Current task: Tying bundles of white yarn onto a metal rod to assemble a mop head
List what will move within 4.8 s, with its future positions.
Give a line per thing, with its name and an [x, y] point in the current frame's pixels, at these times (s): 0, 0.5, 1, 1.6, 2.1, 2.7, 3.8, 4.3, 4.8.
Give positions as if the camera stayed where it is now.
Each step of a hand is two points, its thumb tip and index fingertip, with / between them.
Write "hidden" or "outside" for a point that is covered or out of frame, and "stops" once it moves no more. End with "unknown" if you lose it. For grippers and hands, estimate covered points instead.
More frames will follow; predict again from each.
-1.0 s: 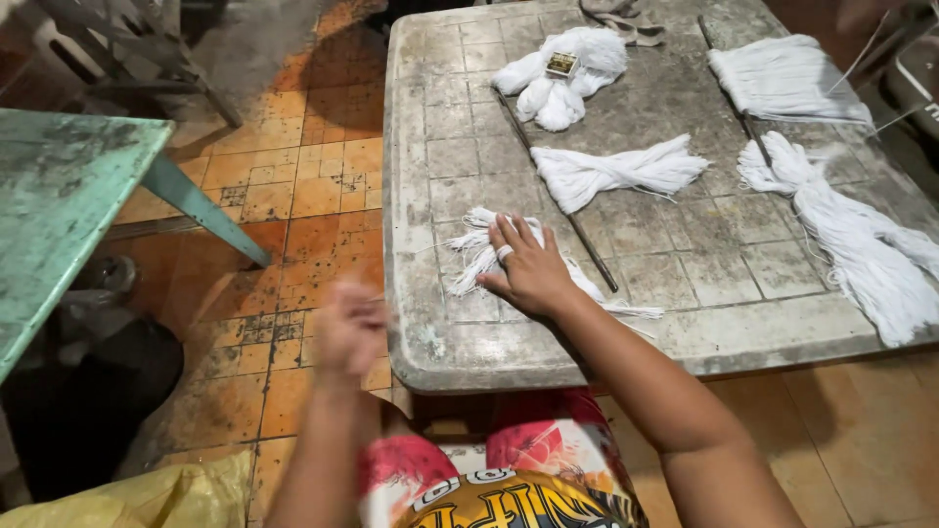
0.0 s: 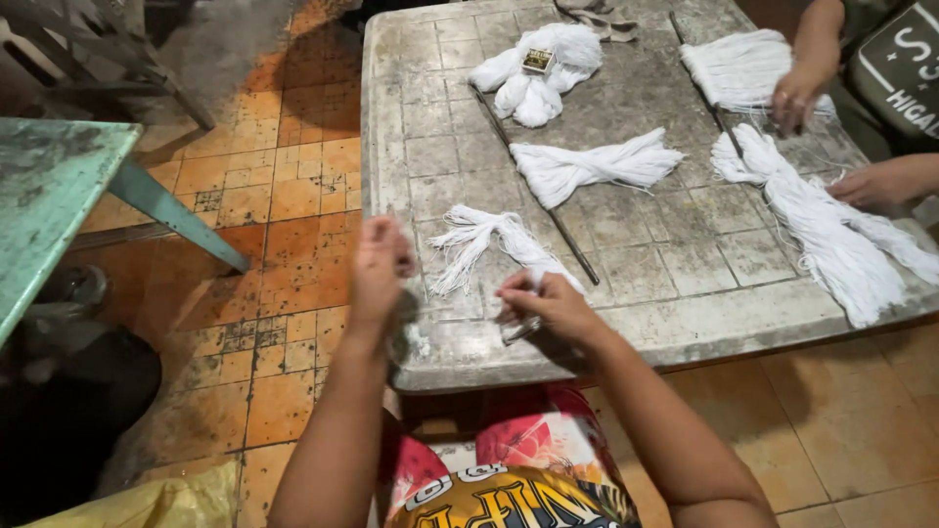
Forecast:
thin looped bunch of white yarn: [522, 318] [539, 320] [568, 324] [571, 326] [566, 332] [593, 319] [521, 345] [534, 328] [538, 322]
white yarn strand: hidden [505, 295] [480, 320] [509, 312] [481, 319] [488, 326] hidden [505, 321] [502, 313]
left hand: [411, 236]/[412, 232] [487, 300]/[491, 297] [393, 319]/[393, 313] [443, 309]/[432, 310] [404, 321]/[396, 321] [407, 321]/[398, 274] [514, 328]/[514, 320] [499, 319]/[496, 316] [501, 317]/[499, 309]
right hand: [501, 300]/[496, 289] [530, 278]/[529, 276] [606, 287]/[603, 287] [615, 284]/[605, 287] [572, 298]/[572, 301] [623, 294]/[621, 294] [501, 316]/[503, 324] [510, 310]/[511, 308] [528, 305]/[526, 311]

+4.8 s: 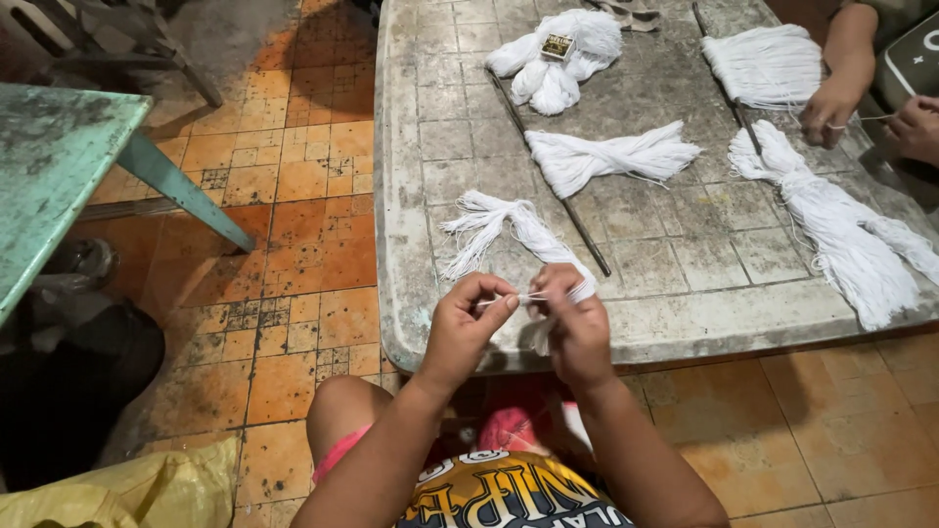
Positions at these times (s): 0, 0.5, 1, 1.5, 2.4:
thin looped bunch of white yarn: [555, 308] [580, 314] [720, 282] [622, 289] [628, 291]
left hand: [517, 302]/[515, 293] [550, 330]/[557, 324] [513, 247]/[511, 243] [491, 229]/[489, 228] [280, 204]/[282, 206]
right hand: [545, 290]/[542, 296] [541, 309]/[614, 224] [651, 231]/[652, 203] [515, 287]/[544, 226] [517, 287]/[544, 229]

